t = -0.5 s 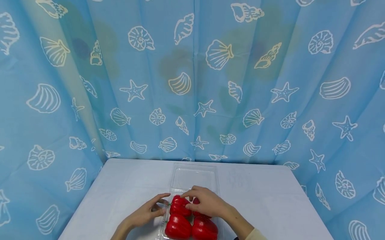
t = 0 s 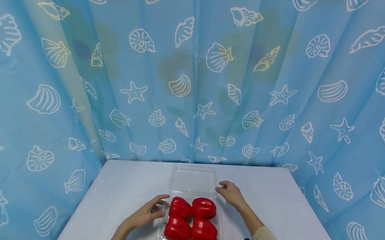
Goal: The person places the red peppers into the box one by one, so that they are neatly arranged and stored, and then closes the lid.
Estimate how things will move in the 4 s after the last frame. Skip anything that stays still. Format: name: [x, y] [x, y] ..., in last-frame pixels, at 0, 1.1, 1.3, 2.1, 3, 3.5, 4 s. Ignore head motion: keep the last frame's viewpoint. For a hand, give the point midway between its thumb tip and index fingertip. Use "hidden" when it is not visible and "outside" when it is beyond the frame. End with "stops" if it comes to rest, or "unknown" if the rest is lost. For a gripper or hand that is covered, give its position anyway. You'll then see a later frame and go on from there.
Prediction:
clear plastic hinged box lid: [194, 180] [195, 175] [193, 177] [192, 205] [193, 216] stops
left hand: [173, 200] [173, 200] [173, 200] [170, 196] [169, 200] [169, 200] [169, 211]
right hand: [219, 183] [224, 182] [224, 186] [223, 199] [226, 223] stops

